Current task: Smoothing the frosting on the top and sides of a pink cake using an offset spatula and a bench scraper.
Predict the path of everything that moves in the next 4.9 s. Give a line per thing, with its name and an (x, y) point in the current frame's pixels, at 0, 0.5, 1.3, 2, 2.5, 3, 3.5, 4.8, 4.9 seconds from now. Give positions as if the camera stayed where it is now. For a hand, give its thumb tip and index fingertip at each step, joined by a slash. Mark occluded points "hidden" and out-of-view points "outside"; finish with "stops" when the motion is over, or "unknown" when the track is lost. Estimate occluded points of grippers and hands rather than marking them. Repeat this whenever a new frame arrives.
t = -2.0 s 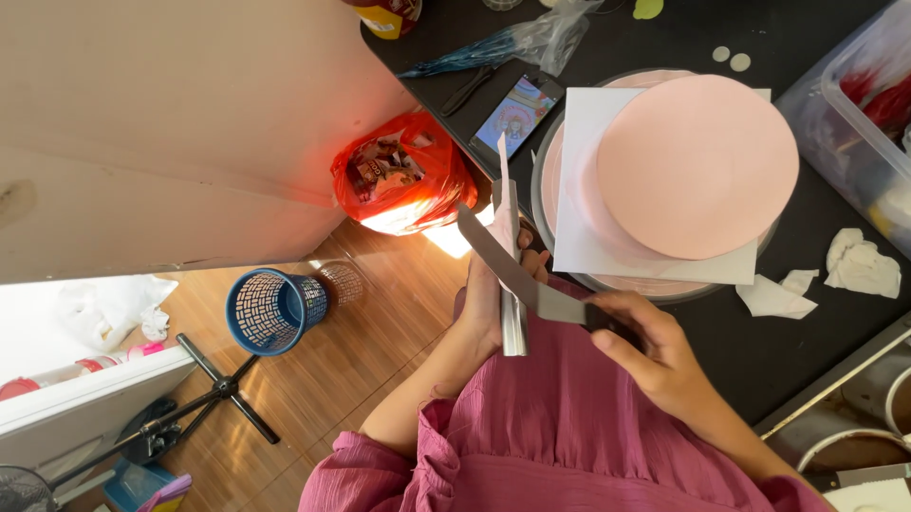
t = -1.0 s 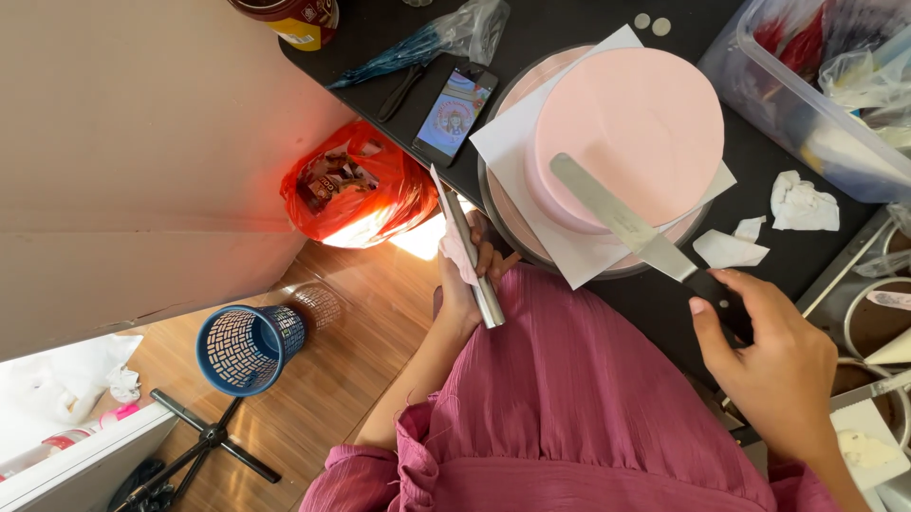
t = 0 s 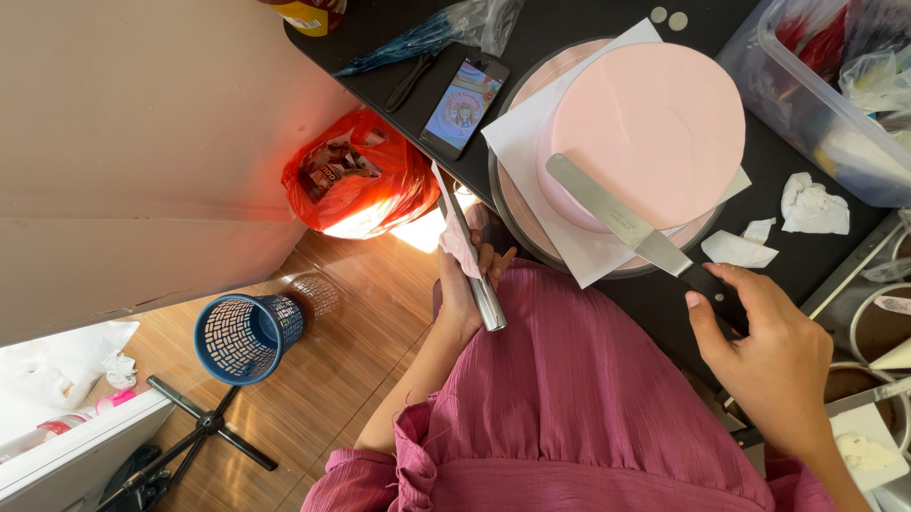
large offset spatula: (655, 246) (648, 250) (656, 245) (662, 238) (675, 232) (687, 224) (699, 217) (691, 223) (635, 242)
metal bench scraper: (467, 249) (466, 250) (466, 250) (465, 252) (464, 253) (465, 254) (466, 255) (443, 236) (444, 234)
left hand: (443, 231)/(476, 242) (439, 235)/(476, 244) (440, 232)/(476, 245) (442, 234)/(475, 245) (441, 237)/(474, 248) (444, 237)/(475, 248) (445, 238)/(478, 248) (422, 224)/(458, 230) (421, 220)/(454, 225)
right hand: (693, 296)/(713, 274) (685, 297)/(705, 272) (694, 290)/(714, 268) (703, 284)/(723, 267) (718, 279)/(739, 258) (728, 273)/(755, 255) (737, 267)/(766, 252) (726, 284)/(744, 259) (681, 296)/(691, 265)

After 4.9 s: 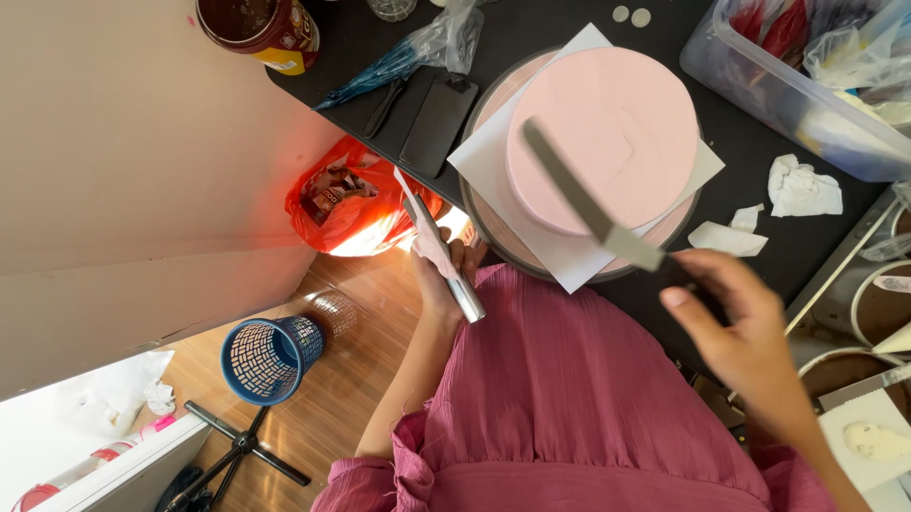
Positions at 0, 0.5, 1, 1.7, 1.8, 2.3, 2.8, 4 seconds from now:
large offset spatula: (621, 240) (471, 244) (560, 295) (713, 244) (716, 245) (709, 251) (658, 256) (627, 268)
metal bench scraper: (437, 246) (455, 272) (421, 257) (409, 123) (412, 121) (416, 192) (445, 261) (454, 274)
left hand: (414, 234)/(447, 237) (436, 246)/(466, 260) (400, 224)/(430, 240) (391, 127)/(419, 118) (394, 127)/(425, 119) (391, 188)/(425, 184) (430, 240)/(463, 246) (432, 257)/(466, 263)
right hand: (671, 291)/(679, 259) (536, 281)/(526, 252) (614, 326)/(608, 299) (766, 308)/(773, 290) (769, 311)/(775, 291) (759, 313)/(780, 289) (698, 316)/(723, 289) (663, 326)/(684, 291)

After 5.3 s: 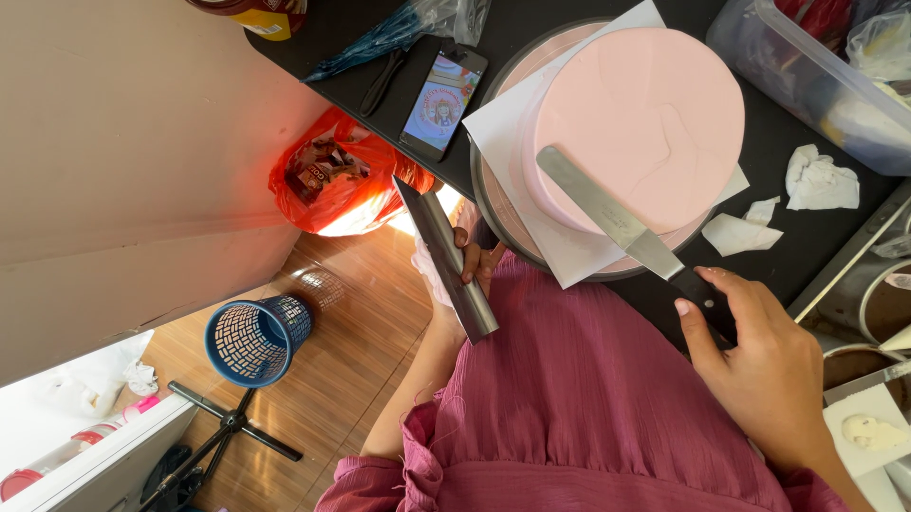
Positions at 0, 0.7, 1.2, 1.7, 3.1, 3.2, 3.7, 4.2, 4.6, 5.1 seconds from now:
large offset spatula: (643, 246) (668, 232) (684, 220) (699, 217) (789, 189) (815, 183) (852, 192) (822, 222) (516, 278) (352, 268)
metal bench scraper: (446, 256) (440, 259) (433, 258) (426, 255) (400, 237) (385, 219) (388, 224) (393, 204) (392, 228) (370, 302)
pink cake on board and turntable: (633, 137) (633, 137) (633, 137) (636, 135) (621, 139) (616, 140) (609, 138) (608, 133) (588, 117) (588, 117)
left hand: (414, 235)/(455, 243) (420, 234)/(455, 242) (415, 240)/(448, 241) (415, 242)/(443, 239) (378, 250)/(406, 214) (376, 223)/(403, 202) (359, 206)/(389, 203) (365, 192)/(411, 193) (361, 212)/(403, 222) (360, 266)/(386, 292)
right hand: (680, 306)/(702, 275) (701, 290)/(728, 261) (719, 278)/(750, 257) (729, 275)/(760, 253) (804, 264)/(842, 254) (823, 271)/(857, 259) (848, 278)/(885, 265) (821, 308)/(845, 298) (573, 315)/(567, 287) (405, 316)/(406, 281)

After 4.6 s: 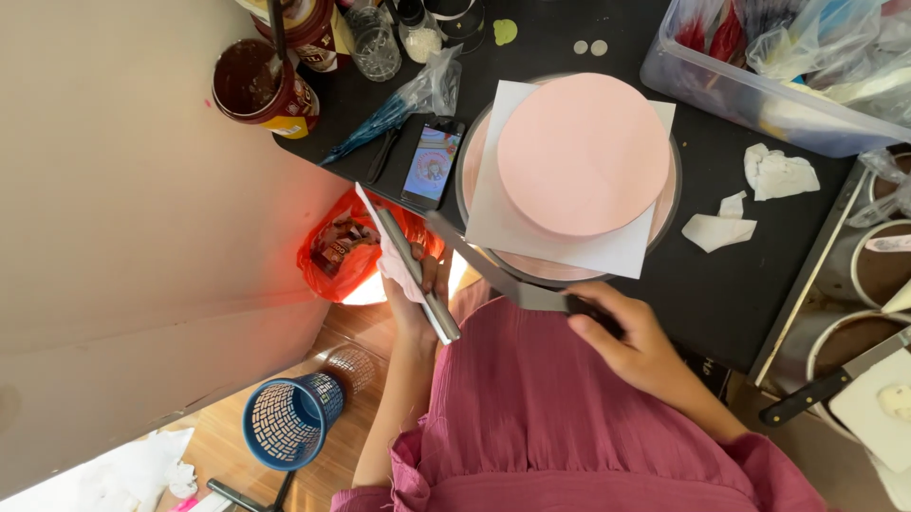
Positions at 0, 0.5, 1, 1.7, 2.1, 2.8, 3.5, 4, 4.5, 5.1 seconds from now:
large offset spatula: (521, 293) (303, 352) (418, 448) outside outside (388, 485) (480, 471) (563, 459) (800, 372) (757, 303)
metal bench scraper: (407, 263) (344, 369) (286, 440) (197, 417) (190, 459) (233, 482) (316, 470) (399, 453) (736, 382) (731, 248)
left hand: (379, 252)/(416, 257) (381, 296)/(406, 317) (343, 343)/(365, 365) (226, 343)/(254, 328) (242, 352)/(275, 327) (289, 353)/(322, 335) (353, 340)/(380, 316) (400, 317)/(434, 298) (624, 272)/(630, 279) (663, 216)/(641, 224)
right hand: (576, 320)/(568, 296) (424, 329)/(423, 300) (508, 426)/(512, 390) (524, 489)/(534, 466) (509, 457)/(508, 437) (509, 423)/(506, 408) (581, 402)/(611, 420) (647, 418)/(648, 439) (693, 384)/(725, 379) (688, 298)/(716, 288)

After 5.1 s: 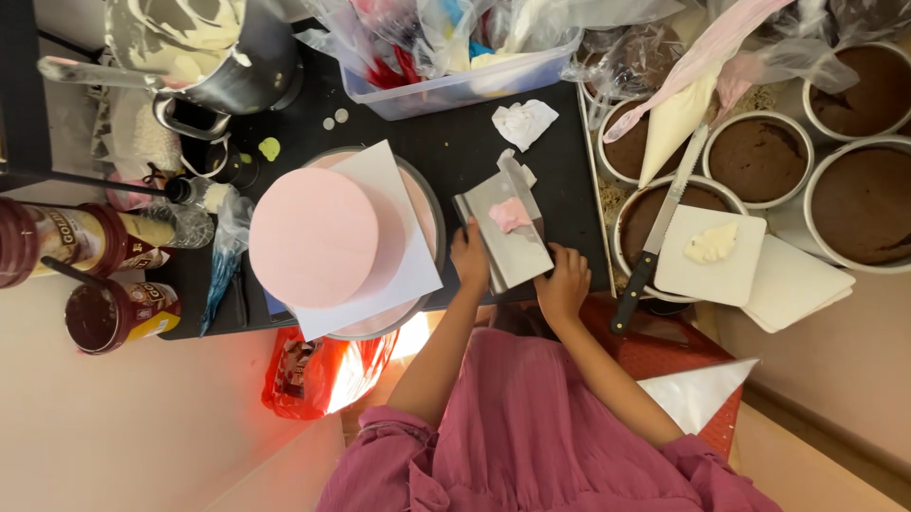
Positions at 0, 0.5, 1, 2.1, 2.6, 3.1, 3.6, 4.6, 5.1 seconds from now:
large offset spatula: (542, 263) (602, 297) stops
metal bench scraper: (504, 228) (494, 220) (515, 244) (538, 248) stops
pink cake on board and turntable: (325, 238) (325, 238) (325, 238) (325, 238) (325, 238) (325, 238) (325, 238) (406, 247) (407, 249)
small tapered palette knife: (239, 294) (239, 294) (239, 294) (291, 291) (279, 302) (262, 357) (316, 451) (442, 389) (445, 385)
left hand: (473, 217)/(471, 229) (470, 207)/(458, 207) (511, 270)/(505, 257) (290, 308)/(280, 313) (262, 333)/(271, 331) (244, 407)/(258, 401) (312, 486)/(341, 454) (431, 385)/(423, 342) (429, 381)/(423, 347)
right hand: (539, 267)/(552, 245) (532, 351)/(538, 315) (523, 370)/(519, 357) (589, 425)/(607, 419) (558, 367)/(565, 363) (488, 383)/(491, 381) outside (460, 404)/(466, 385) (451, 397)/(462, 380)

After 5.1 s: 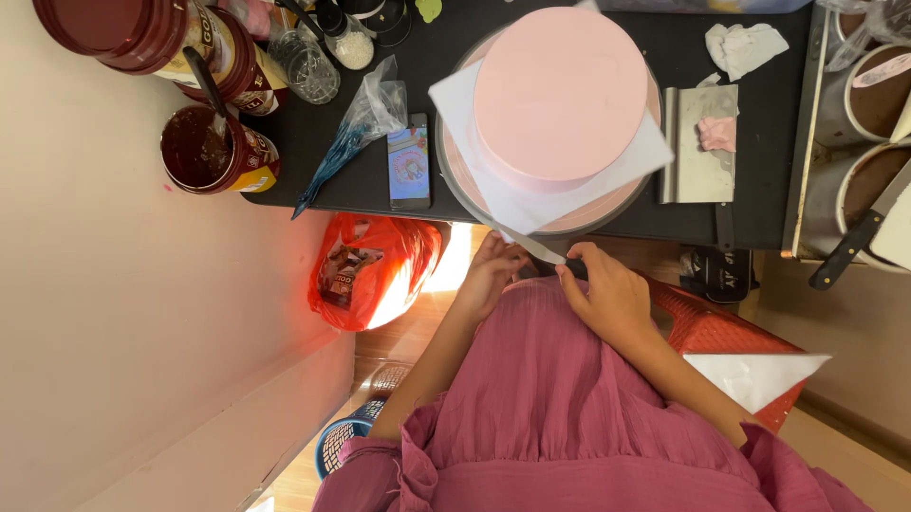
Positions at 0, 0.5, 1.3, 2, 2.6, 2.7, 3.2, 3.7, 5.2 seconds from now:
small tapered palette knife: (552, 257) (558, 248) (594, 244) (604, 244) (619, 240) (619, 240) (619, 240) (624, 240) (627, 240)
left hand: (513, 263)/(512, 230) (548, 279)/(563, 244) (546, 273)/(557, 248) (496, 252)/(511, 233) (468, 246)/(478, 222) (475, 252)/(490, 226) (469, 256)/(491, 227) (461, 252)/(479, 223) (470, 254)/(490, 227)
right hand: (559, 269)/(573, 257) (566, 262)/(575, 252) (603, 259)/(614, 258) (613, 259)/(625, 259) (626, 256)/(639, 255) stops

